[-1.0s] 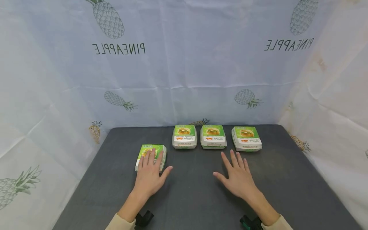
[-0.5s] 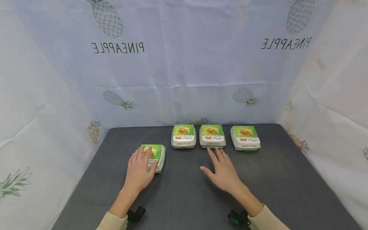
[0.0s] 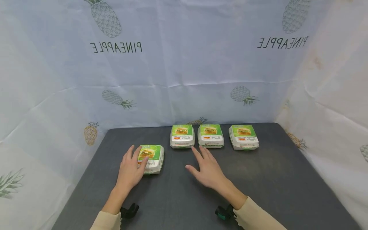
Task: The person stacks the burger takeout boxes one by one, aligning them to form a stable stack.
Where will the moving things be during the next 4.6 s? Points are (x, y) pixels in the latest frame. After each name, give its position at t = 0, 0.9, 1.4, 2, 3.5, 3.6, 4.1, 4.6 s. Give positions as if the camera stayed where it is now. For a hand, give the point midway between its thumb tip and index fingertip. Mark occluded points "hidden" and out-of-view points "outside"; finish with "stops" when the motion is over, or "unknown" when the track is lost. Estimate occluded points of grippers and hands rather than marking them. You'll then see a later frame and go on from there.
green and white burger box: (150, 158) (150, 158) (150, 159) (150, 160) (176, 163) (179, 163) (192, 164) (200, 166)
left hand: (142, 153) (139, 153) (140, 155) (142, 156) (169, 159) (171, 159) (184, 160) (192, 162)
right hand: (189, 158) (168, 155) (159, 155) (156, 157) (185, 160) (187, 160) (202, 160) (210, 162)

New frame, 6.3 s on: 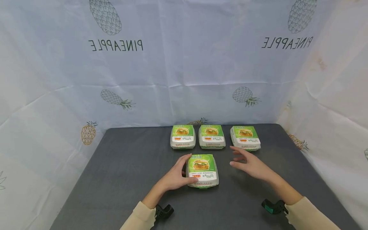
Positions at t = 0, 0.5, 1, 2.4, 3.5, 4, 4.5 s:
green and white burger box: (246, 137) (246, 137) (246, 137) (244, 138) (243, 138) (238, 140) (231, 146)
right hand: (232, 156) (243, 142) (252, 131) (254, 135) (255, 135) (250, 138) (242, 143)

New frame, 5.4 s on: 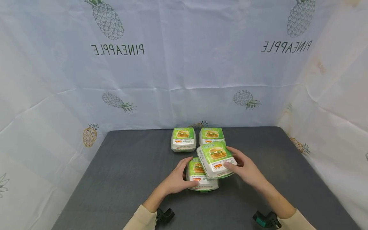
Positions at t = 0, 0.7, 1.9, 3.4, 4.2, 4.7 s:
green and white burger box: (217, 160) (211, 162) (204, 163) stops
left hand: (195, 170) (193, 168) (193, 163) stops
right hand: (227, 157) (222, 160) (216, 165) (226, 142) (226, 136) (222, 136)

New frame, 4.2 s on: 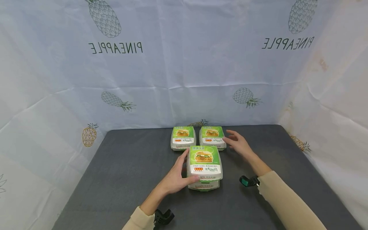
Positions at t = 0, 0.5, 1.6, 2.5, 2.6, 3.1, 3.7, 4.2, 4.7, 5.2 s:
green and white burger box: (213, 137) (213, 137) (213, 137) (216, 129) (217, 128) (216, 126) (210, 131) (205, 133) (206, 140) (206, 147)
left hand: (193, 162) (193, 162) (193, 163) (192, 162) (190, 161) (190, 144) (197, 131) (192, 130) (192, 137) (192, 144)
right hand: (226, 135) (222, 135) (222, 135) (227, 125) (228, 124) (228, 123) (222, 128) (219, 132) (221, 135) (221, 142)

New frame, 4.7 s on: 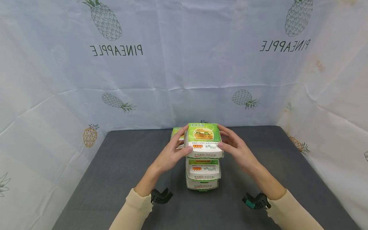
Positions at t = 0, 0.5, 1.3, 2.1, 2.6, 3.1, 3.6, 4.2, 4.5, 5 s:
green and white burger box: (204, 141) (204, 147) (204, 151) stops
left hand: (191, 137) (190, 145) (190, 149) (186, 148) (177, 146) (173, 138) (174, 134) (176, 134) stops
right hand: (219, 136) (219, 142) (219, 146) stops

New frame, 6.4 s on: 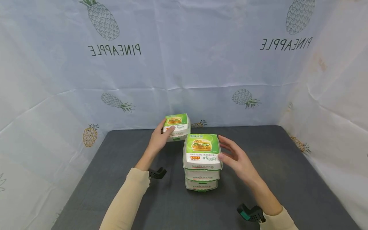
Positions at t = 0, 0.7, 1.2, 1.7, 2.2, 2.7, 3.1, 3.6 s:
green and white burger box: (177, 127) (176, 117) (181, 115) (192, 121) (196, 127) (201, 128) (202, 131) (203, 135)
left hand: (169, 122) (166, 111) (170, 110) (181, 116) (186, 120) (189, 125) (189, 129) (189, 133)
right hand: (219, 147) (218, 148) (218, 148) (222, 141) (220, 130) (218, 129) (220, 130) (220, 134)

